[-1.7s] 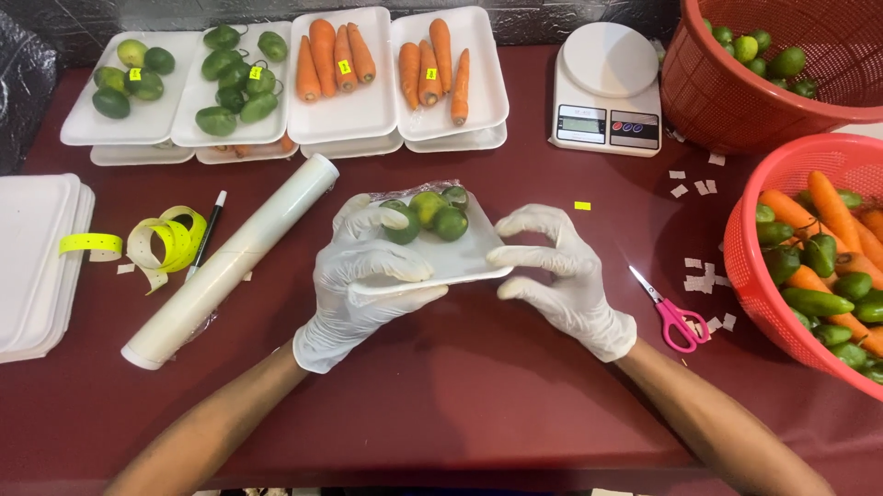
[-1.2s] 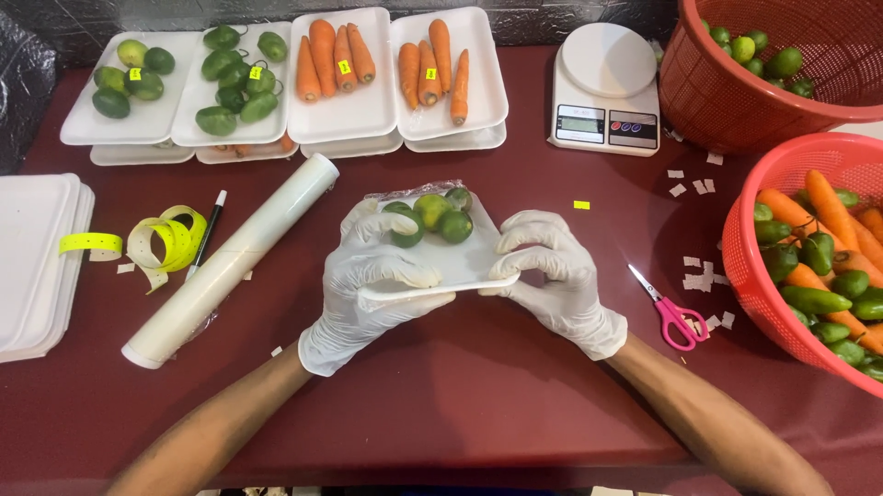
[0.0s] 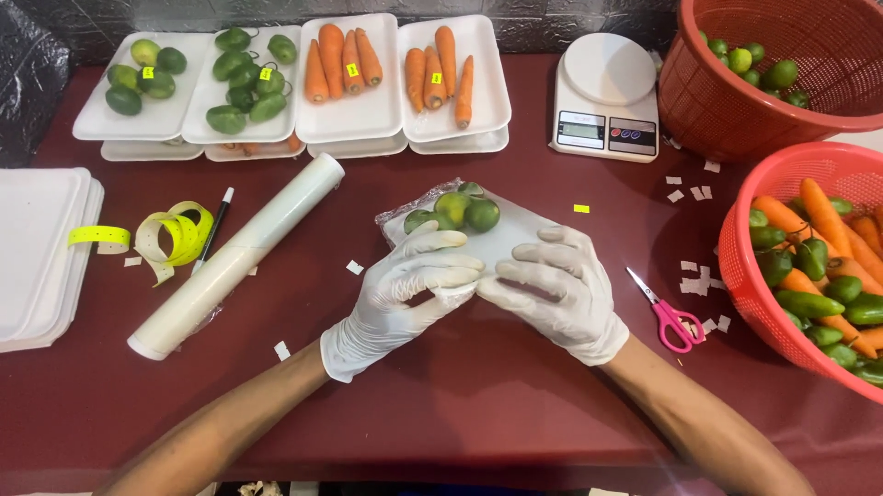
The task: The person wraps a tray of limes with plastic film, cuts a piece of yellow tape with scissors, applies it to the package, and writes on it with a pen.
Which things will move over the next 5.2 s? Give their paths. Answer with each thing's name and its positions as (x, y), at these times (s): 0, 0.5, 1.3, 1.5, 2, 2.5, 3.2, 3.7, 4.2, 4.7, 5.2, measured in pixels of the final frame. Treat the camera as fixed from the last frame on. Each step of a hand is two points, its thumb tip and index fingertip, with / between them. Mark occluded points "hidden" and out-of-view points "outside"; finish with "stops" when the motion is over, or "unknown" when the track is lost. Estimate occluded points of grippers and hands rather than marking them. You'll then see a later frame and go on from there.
film-wrapped white tray of limes: (466, 240) (458, 238) (446, 238) (444, 235) (443, 229) (447, 228) (448, 226) (454, 225) (456, 216) (462, 214) (464, 205)
left hand: (475, 289)/(470, 278) (444, 281)/(458, 265) (408, 292)/(442, 298) (413, 285)/(429, 293) (422, 282)/(432, 279) (437, 276)/(441, 260) (444, 262)/(406, 239) (422, 267)/(415, 226) (427, 261)/(429, 268) (430, 248)/(446, 258) (425, 236)/(434, 235)
right hand: (487, 288)/(485, 292) (479, 265)/(489, 249) (466, 261)/(472, 254) (463, 263)/(469, 253) (461, 258)/(467, 251) (452, 255)/(470, 245) (448, 281)/(443, 246) (456, 254)/(461, 246) (472, 242)/(478, 224) (478, 243)/(485, 225) (485, 233)/(491, 215)

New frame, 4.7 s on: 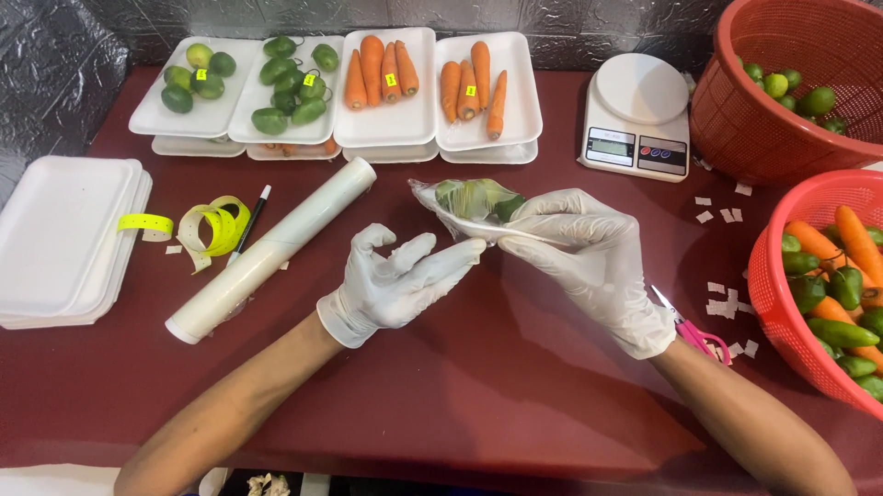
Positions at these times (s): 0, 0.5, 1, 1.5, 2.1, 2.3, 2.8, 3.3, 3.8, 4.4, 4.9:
film-wrapped white tray of limes: (490, 218) (493, 209) (501, 216) (498, 216) (504, 213) (508, 212) (516, 210) (516, 214) (518, 208) (518, 205) (519, 193)
left hand: (457, 249)/(472, 259) (452, 238)/(460, 237) (470, 264)/(500, 236) (477, 268)/(506, 238) (505, 265)/(486, 183) (504, 225)/(501, 197) (505, 215)/(510, 186) (509, 220)/(505, 216) (494, 210)/(499, 204) (515, 229)/(526, 216) (508, 255)/(530, 229)
right hand: (504, 246)/(512, 230) (511, 237)/(518, 220) (519, 248)/(528, 224) (504, 239)/(514, 212) (509, 224)/(526, 206) (513, 225)/(528, 206) (530, 217)/(536, 201) (522, 231)/(526, 213) (526, 216)/(535, 189) (537, 205)/(549, 183) (543, 205)/(564, 169)

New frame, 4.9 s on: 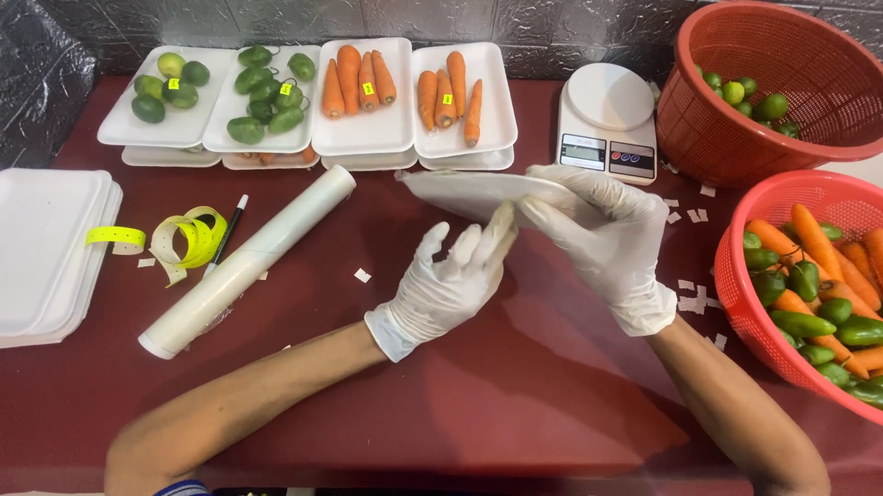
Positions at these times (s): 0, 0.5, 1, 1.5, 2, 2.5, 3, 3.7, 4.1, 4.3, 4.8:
film-wrapped white tray of limes: (499, 194) (514, 203) (528, 205) (526, 208) (537, 216) (560, 247) (566, 251) (556, 249) (554, 246) stops
left hand: (491, 255)/(511, 229) (519, 203)/(518, 182) (529, 203)/(532, 187) (520, 209)/(523, 202) (520, 234)/(526, 177) (553, 258)/(565, 220) (553, 244)/(549, 238) (546, 260)/(541, 253) (529, 259)/(539, 250) (517, 260)/(532, 254) (536, 288)/(565, 254)
right hand: (523, 205)/(542, 170) (532, 214)/(545, 184) (536, 215)/(553, 192) (523, 223)/(537, 206) (581, 221)/(602, 208) (585, 258)/(587, 238) (590, 264)/(593, 236) (577, 261)/(592, 227) (579, 261)/(594, 225) (577, 264)/(594, 224) (570, 261)/(585, 222)

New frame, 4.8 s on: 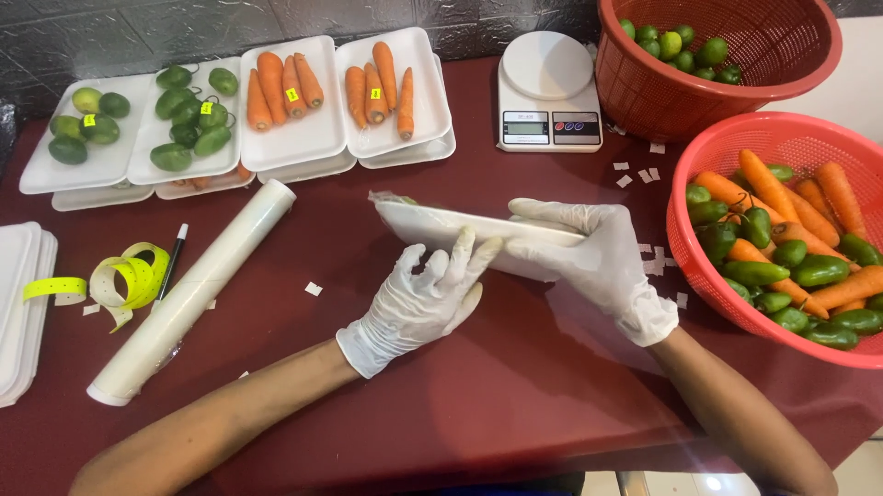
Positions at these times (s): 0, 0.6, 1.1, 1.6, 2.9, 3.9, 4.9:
film-wrapped white tray of limes: (483, 236) (478, 238) (471, 245) (465, 244) (462, 242) (469, 225) (465, 232)
left hand: (482, 280)/(499, 244) (458, 285)/(488, 251) (442, 289)/(473, 260) (416, 226)/(428, 201) (392, 226)/(394, 225) (377, 230)/(407, 209) (414, 236)/(412, 214)
right hand: (502, 251)/(513, 208) (501, 258)/(498, 225) (483, 246)/(478, 219) (478, 242)/(470, 215) (464, 231)/(455, 210) (440, 221)/(425, 204) (445, 223)/(437, 199)

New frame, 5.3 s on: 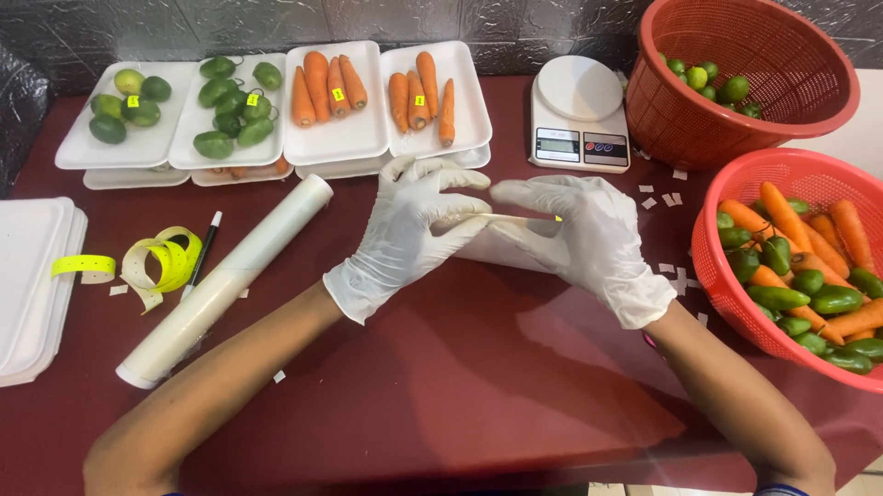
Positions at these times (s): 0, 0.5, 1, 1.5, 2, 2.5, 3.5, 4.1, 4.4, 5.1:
film-wrapped white tray of limes: (521, 238) (521, 237) (521, 239) (523, 239) (523, 239) (523, 238) (521, 225) (483, 202) (477, 174) (494, 193)
left hand: (485, 222)/(489, 213) (441, 213)/(441, 197) (402, 197)/(418, 189) (433, 228)/(440, 226) (473, 297)/(464, 243) (469, 297)/(465, 244) (436, 271)/(406, 216) (453, 227)/(433, 183) (427, 199)/(402, 151) (441, 215)/(425, 164)
right hand: (500, 229)/(488, 191) (480, 222)/(475, 192) (467, 218)/(460, 197) (458, 218)/(455, 199) (432, 231)/(439, 211) (439, 226)/(446, 208) (456, 217)/(451, 176) (481, 204)/(495, 163) (519, 196)/(540, 158) (552, 195)/(575, 165)

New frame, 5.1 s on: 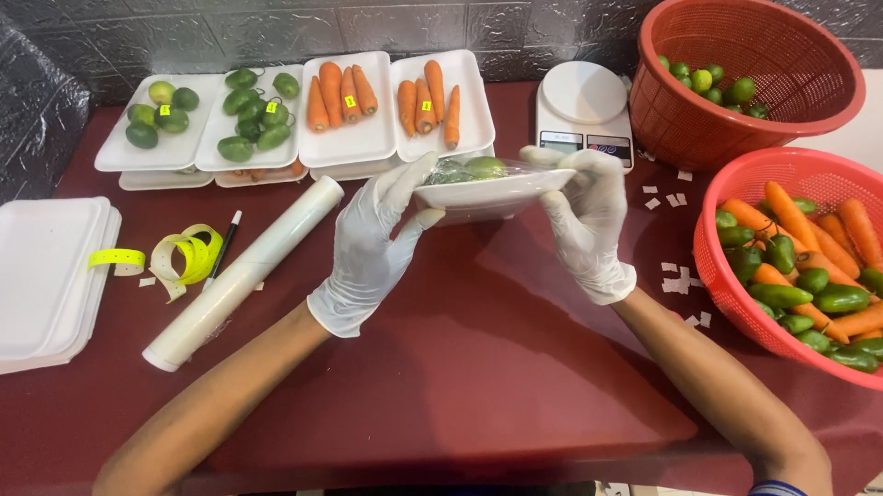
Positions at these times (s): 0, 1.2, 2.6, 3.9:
film-wrapped white tray of limes: (491, 187) (466, 276) (463, 210) (471, 176)
left hand: (443, 209)/(426, 160) (420, 323)/(429, 320) (466, 243)/(459, 179) (494, 210)/(502, 191)
right hand: (545, 188)/(568, 161) (542, 347)/(517, 336) (503, 228)/(518, 194) (502, 183)/(511, 159)

